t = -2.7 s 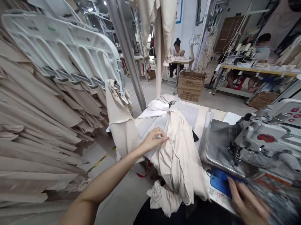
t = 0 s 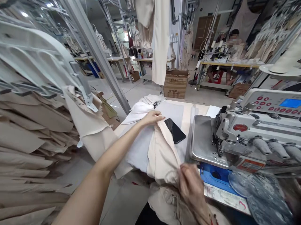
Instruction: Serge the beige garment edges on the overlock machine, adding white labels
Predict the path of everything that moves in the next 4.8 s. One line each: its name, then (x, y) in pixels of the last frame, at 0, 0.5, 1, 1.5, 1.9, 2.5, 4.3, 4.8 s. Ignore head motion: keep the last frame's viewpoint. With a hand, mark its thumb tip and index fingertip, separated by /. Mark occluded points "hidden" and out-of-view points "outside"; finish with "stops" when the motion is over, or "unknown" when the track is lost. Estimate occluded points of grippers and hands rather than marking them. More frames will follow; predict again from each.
beige garment: (164, 162) (158, 183) (162, 212) (180, 201) (199, 190) (219, 202) (205, 178) (204, 171)
left hand: (169, 118)/(160, 120) (164, 123)/(160, 127) (179, 157)/(165, 150) (198, 149)/(186, 147) (215, 154)/(211, 153) (226, 171)/(232, 162) unknown
right hand: (180, 172)/(176, 177) (156, 163)/(168, 176) (156, 190)/(148, 197) (190, 177)/(186, 186) (210, 177)/(207, 189) (222, 187)/(222, 206) (220, 188)/(219, 208) unknown

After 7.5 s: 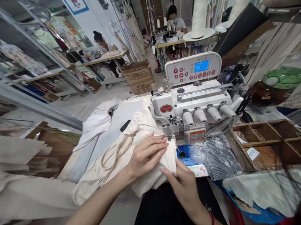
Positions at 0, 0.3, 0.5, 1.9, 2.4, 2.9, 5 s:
beige garment: (129, 159) (136, 161) (139, 159) (136, 208) (139, 210) (139, 210) (127, 138)
left hand: (163, 152)/(170, 149) (160, 132)/(164, 134) (155, 119)/(156, 124) outside outside outside (166, 146)/(170, 147)
right hand: (161, 171)/(162, 181) (167, 171)/(173, 192) (166, 163)/(170, 178) outside outside outside (166, 150)/(171, 150)

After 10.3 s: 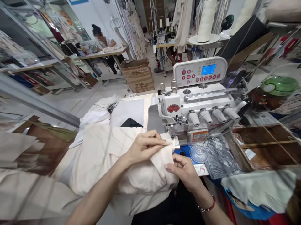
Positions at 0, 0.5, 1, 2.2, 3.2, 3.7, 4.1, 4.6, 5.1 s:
beige garment: (125, 162) (130, 160) (130, 162) (132, 161) (136, 166) (126, 166) stops
small white label: hidden hidden hidden hidden hidden hidden (148, 167) (167, 178) (166, 185)
left hand: (164, 143)/(170, 142) (169, 137)/(163, 139) (173, 136)/(162, 137) (173, 137)/(165, 135) (120, 156)/(116, 147) outside (131, 169)/(137, 172) (160, 185)/(164, 185) (165, 191)/(170, 195)
right hand: (165, 162)/(163, 160) (167, 160)/(171, 168) (169, 157)/(175, 170) (174, 163)/(177, 181) unknown

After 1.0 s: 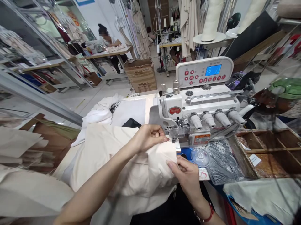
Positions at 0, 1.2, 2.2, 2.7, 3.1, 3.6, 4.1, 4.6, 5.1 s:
beige garment: (127, 166) (130, 165) (135, 169) (123, 169) stops
small white label: hidden hidden hidden hidden (143, 173) (164, 185) (162, 193) (160, 202) (161, 195)
left hand: (173, 139)/(162, 139) (174, 140)/(165, 138) (120, 156)/(116, 147) outside (129, 173)/(135, 176) (158, 191)/(163, 190) (163, 198)/(169, 201) (166, 197)/(162, 209) (165, 191)/(160, 203)
right hand: (168, 161)/(175, 174) (173, 167)/(177, 186) unknown

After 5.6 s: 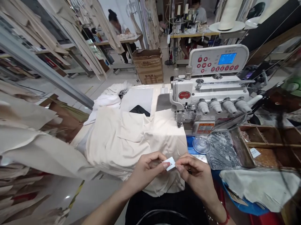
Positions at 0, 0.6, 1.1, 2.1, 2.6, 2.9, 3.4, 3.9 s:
beige garment: (136, 142) (136, 142) (140, 143) (139, 143) (141, 148) (143, 147) (144, 146) (147, 137)
small white label: (169, 164) (177, 156) (179, 128) (167, 114) (162, 108) (162, 108) (162, 108) hidden
left hand: (172, 162)/(168, 167) (174, 155)/(172, 158) (175, 124)/(173, 128) (148, 150)/(148, 144) (142, 145)/(143, 147) (145, 147)/(141, 150) (112, 135)/(112, 137) (140, 91)/(130, 91)
right hand: (176, 164)/(173, 168) (181, 157)/(179, 163) (181, 142)/(187, 142) (170, 165)/(167, 168) (177, 168)/(173, 180) unknown

